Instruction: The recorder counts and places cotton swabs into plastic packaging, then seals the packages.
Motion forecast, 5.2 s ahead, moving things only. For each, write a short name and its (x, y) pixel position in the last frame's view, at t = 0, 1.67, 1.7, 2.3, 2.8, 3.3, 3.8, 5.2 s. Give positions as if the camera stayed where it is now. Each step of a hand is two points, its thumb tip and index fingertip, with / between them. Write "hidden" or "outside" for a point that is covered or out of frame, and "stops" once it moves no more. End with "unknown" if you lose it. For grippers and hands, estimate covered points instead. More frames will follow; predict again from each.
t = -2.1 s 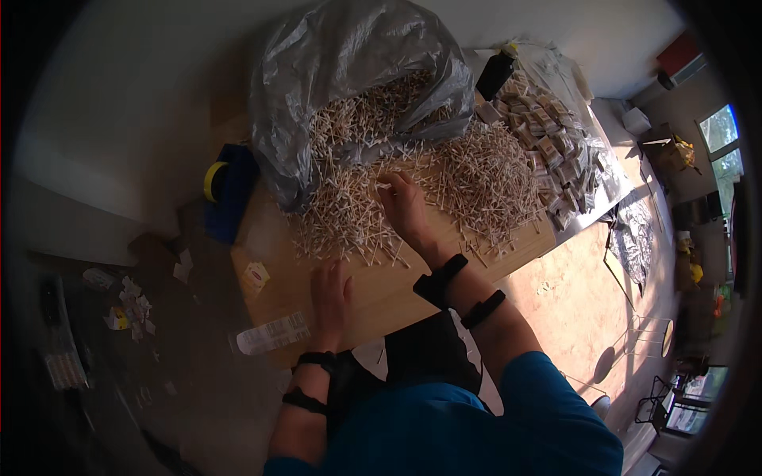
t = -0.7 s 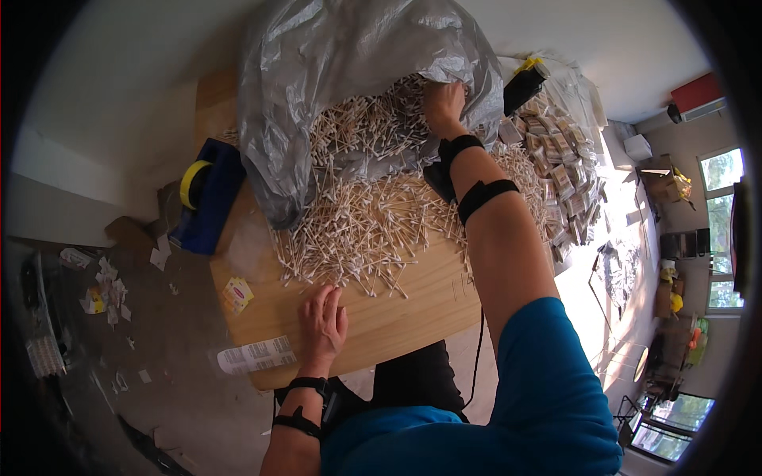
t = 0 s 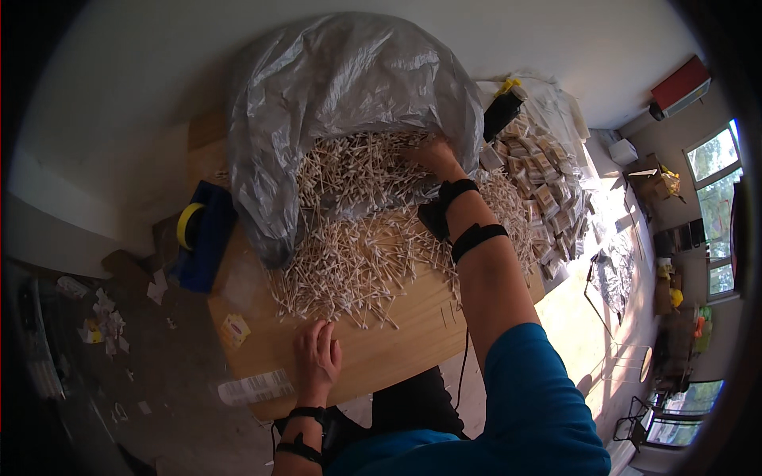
heap of loose cotton swabs: (345, 262) (360, 235) (354, 238) (363, 245) (358, 254) (356, 246) (359, 250) (342, 279)
left hand: (336, 344)/(331, 323) (339, 337)/(334, 317) (337, 338)/(332, 318) (340, 270)/(342, 229) (333, 314)/(347, 295) (327, 314)/(326, 296) (323, 314)/(326, 294) (267, 406)/(267, 400)
right hand: (407, 156)/(434, 130) (335, 249)/(380, 226) (331, 255)/(377, 233) (380, 258)/(369, 232) (387, 300)/(375, 280) (370, 293)/(368, 264) (378, 298)/(363, 281) (322, 354)/(321, 348)

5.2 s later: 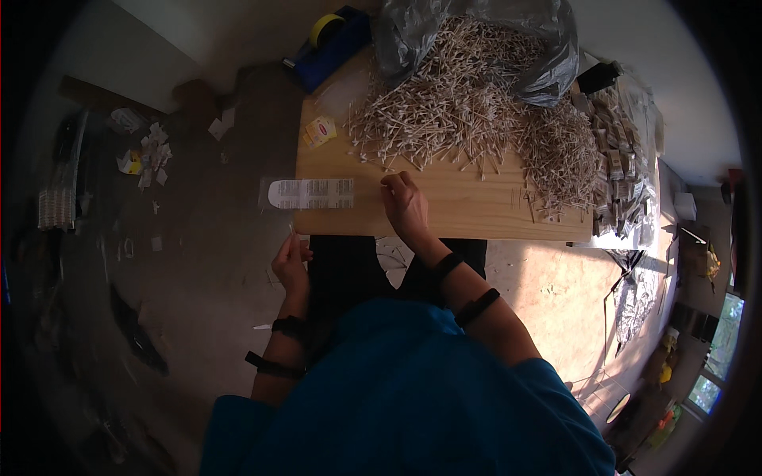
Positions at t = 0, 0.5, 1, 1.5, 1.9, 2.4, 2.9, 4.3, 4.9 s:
small aligned bunch of cotton swabs: hidden (396, 199) (390, 214) (390, 215) (389, 214) (388, 209) stops
left hand: (298, 235)/(299, 231) (395, 217)/(391, 192) (384, 219)/(385, 212) (384, 217)/(384, 213) (388, 217)/(386, 213) (387, 214)/(386, 194) stops
right hand: (384, 189)/(384, 184) (408, 198)/(412, 194) (400, 186)/(403, 186) (406, 189)/(410, 187) (385, 181)/(393, 179) (398, 200)/(399, 195) (391, 185)/(391, 182) (387, 168)/(393, 169) (390, 178)/(399, 176)

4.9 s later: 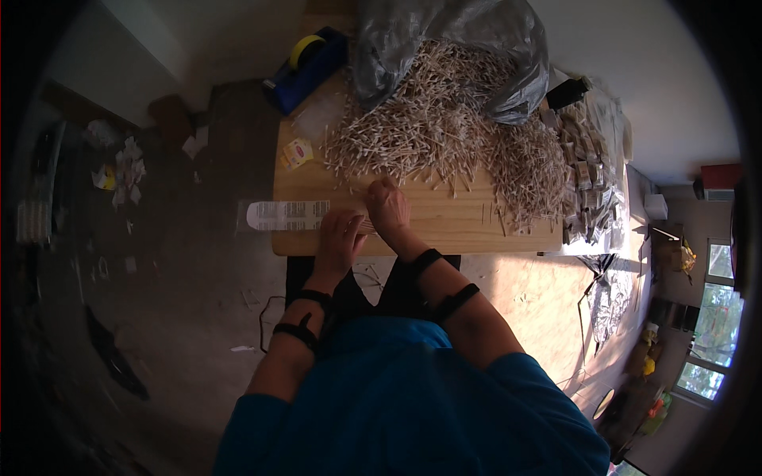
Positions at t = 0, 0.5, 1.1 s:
right hand: (362, 198)/(372, 196) (385, 209)/(389, 207) (382, 203)/(384, 201)

